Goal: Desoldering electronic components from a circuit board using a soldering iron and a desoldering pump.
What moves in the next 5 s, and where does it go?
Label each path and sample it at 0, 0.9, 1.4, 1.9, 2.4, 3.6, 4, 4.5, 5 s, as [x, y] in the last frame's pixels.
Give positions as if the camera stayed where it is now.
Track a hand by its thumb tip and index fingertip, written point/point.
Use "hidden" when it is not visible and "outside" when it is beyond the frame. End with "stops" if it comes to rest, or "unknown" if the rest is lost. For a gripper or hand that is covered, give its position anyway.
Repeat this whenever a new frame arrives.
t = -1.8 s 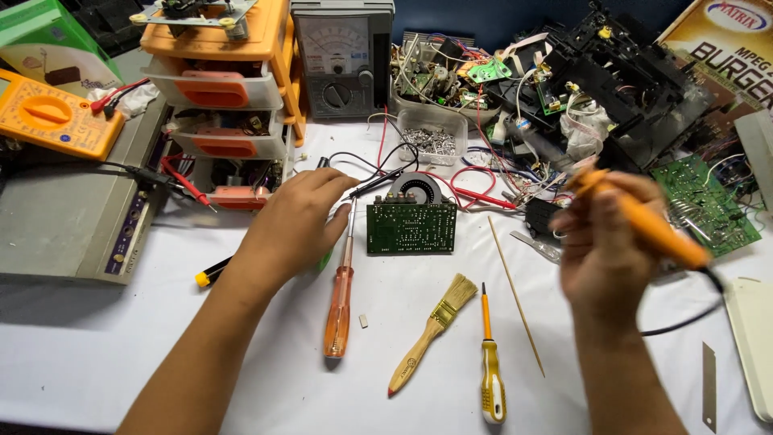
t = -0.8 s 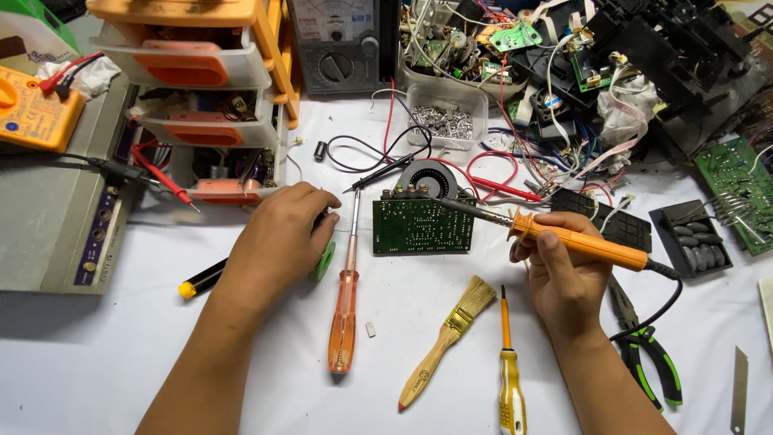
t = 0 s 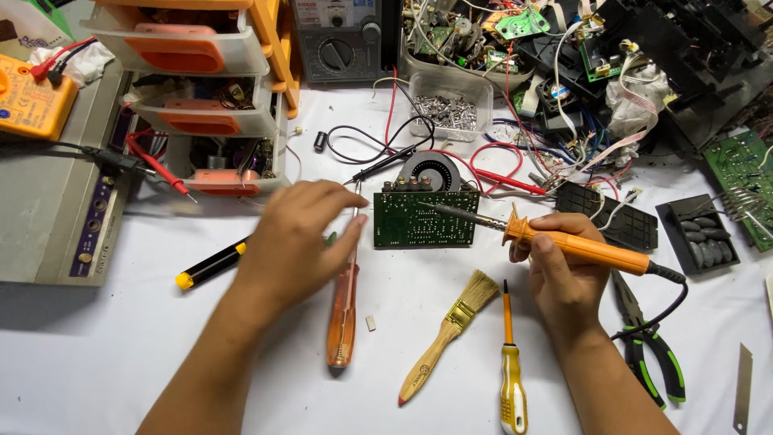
orange-handled soldering iron: [536, 237] [544, 234] [551, 235] [545, 237] [549, 240] [545, 237] [631, 168] [494, 94] [487, 96]
black and yellow desoldering pump: [242, 249] [250, 244] [214, 217] [205, 157] outside outside [311, 53] [293, 68] [296, 69]
left hand: [357, 220]/[360, 206] [206, 288]/[199, 260] [177, 209]/[173, 180] [170, 139]/[237, 133] outside outside outside/[282, 27] [228, 31]/[252, 23] [235, 37]/[256, 29]
right hand: [541, 238]/[537, 227] [548, 235]/[546, 225] [555, 236]/[552, 224] [549, 237]/[542, 225] [551, 242]/[546, 230] [548, 238]/[542, 228] [574, 195]/[605, 186] [442, 149]/[464, 121] [444, 144]/[459, 122]

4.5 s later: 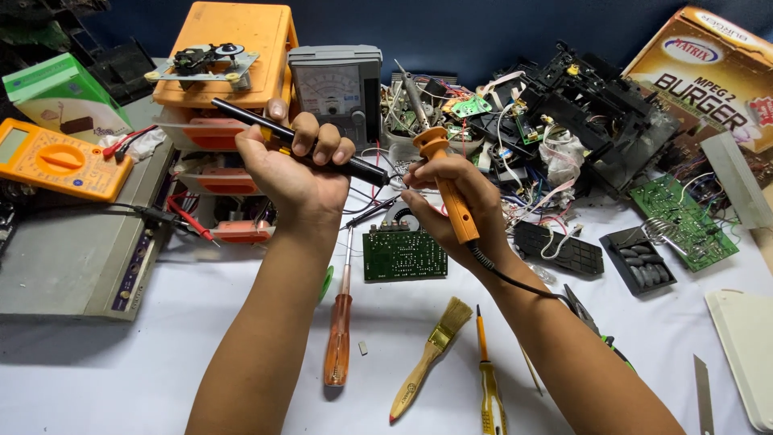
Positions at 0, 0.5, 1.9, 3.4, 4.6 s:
orange-handled soldering iron: [437, 155] [433, 157] [449, 144] [515, 251] [483, 262]
black and yellow desoldering pump: [303, 144] [306, 145] [291, 149] [323, 242] [324, 241]
left hand: [260, 123]/[277, 118] [265, 126]/[280, 121] [249, 129]/[268, 122] [332, 243]/[330, 229] [339, 254]/[342, 234]
right hand: [407, 192]/[419, 173] [409, 189]/[416, 173] [445, 165]/[435, 155] [518, 253]/[516, 239] [485, 257]/[480, 255]

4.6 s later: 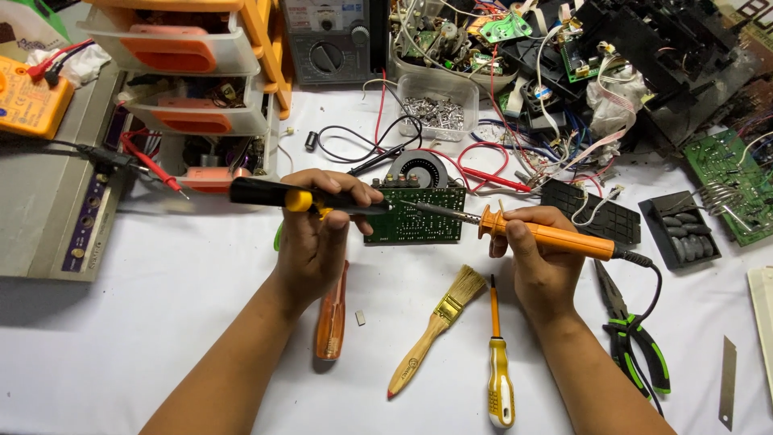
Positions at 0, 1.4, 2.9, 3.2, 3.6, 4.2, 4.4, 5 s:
black and yellow desoldering pump: [314, 199] [314, 194] [318, 200] [322, 205] [323, 210] [275, 154] [280, 134] [400, 9]
left hand: [332, 218]/[337, 190] [340, 209]/[340, 188] [341, 214]/[341, 192] [349, 221]/[347, 197] [351, 224]/[351, 203] [270, 156]/[277, 134] [141, 114]/[268, 120] outside/[400, 5]
right hand: [513, 222]/[505, 218] [503, 221]/[497, 218] [506, 223]/[499, 220] [507, 224]/[499, 220] [507, 222]/[500, 221] [516, 222]/[508, 219] [519, 224]/[511, 222] [524, 230]/[518, 227]

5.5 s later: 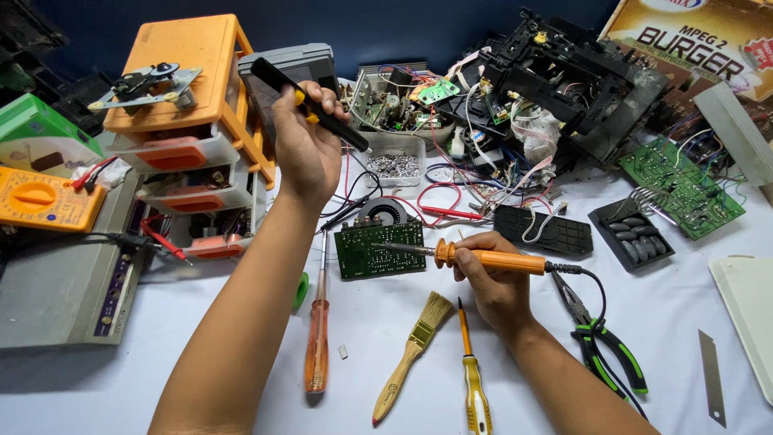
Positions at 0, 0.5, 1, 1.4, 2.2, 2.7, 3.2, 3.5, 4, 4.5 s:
orange-handled soldering iron: [460, 255] [456, 255] [445, 255] [445, 255] [444, 253] [446, 254] [455, 256] stops
black and yellow desoldering pump: [312, 105] [232, 204] [262, 237] [263, 235] [270, 238] [272, 238] [281, 243] stops
left hand: [292, 93]/[313, 99] [234, 218]/[245, 182] [268, 247]/[274, 222] [275, 244]/[280, 224] [285, 246]/[291, 224] [288, 249]/[293, 226] [296, 254]/[304, 227] [300, 254]/[307, 232] stops

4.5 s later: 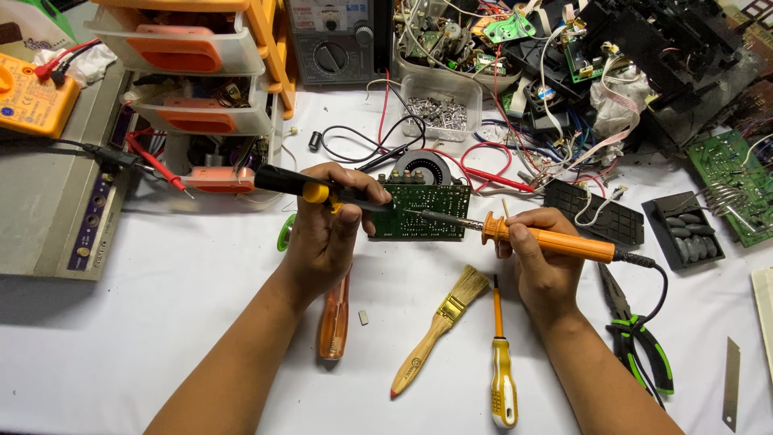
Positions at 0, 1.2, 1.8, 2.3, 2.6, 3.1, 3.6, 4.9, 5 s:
orange-handled soldering iron: [510, 233] [543, 237] [540, 242] [539, 239] [542, 236] [540, 233] [546, 233] [532, 231] [533, 231]
black and yellow desoldering pump: [326, 192] [290, 183] [301, 186] [294, 184] [262, 176] [322, 93] [385, 14] [335, 174] [343, 176]
left hand: [348, 210]/[354, 184] [236, 177]/[264, 150] [251, 179]/[278, 159] [251, 179]/[274, 159] [231, 180]/[263, 155] [218, 68]/[333, 94] [372, 2]/[398, 15] [350, 185]/[356, 161] [360, 189]/[365, 166]
right hand: [519, 226]/[510, 224] [560, 230]/[544, 226] [558, 234]/[540, 228] [558, 233]/[542, 226] [557, 228]/[546, 223] [552, 225]/[545, 225] [557, 225]/[550, 226] [543, 223]/[535, 224] [543, 223]/[535, 225]

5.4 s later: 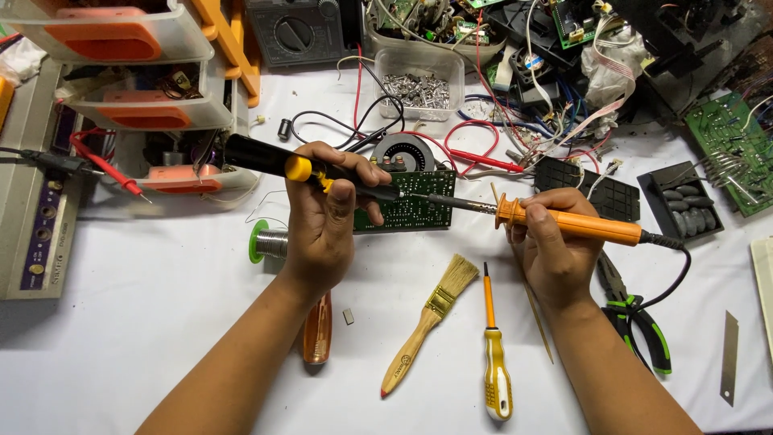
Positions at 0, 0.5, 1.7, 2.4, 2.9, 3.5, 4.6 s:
black and yellow desoldering pump: [316, 172] [316, 172] [317, 177] [315, 176] [319, 177] [330, 189] [293, 149]
left hand: [337, 183]/[341, 161] [338, 184]/[341, 162] [340, 188]/[344, 164] [337, 187]/[344, 165] [338, 189]/[345, 164] [352, 202]/[358, 174] [154, 192]/[311, 151]

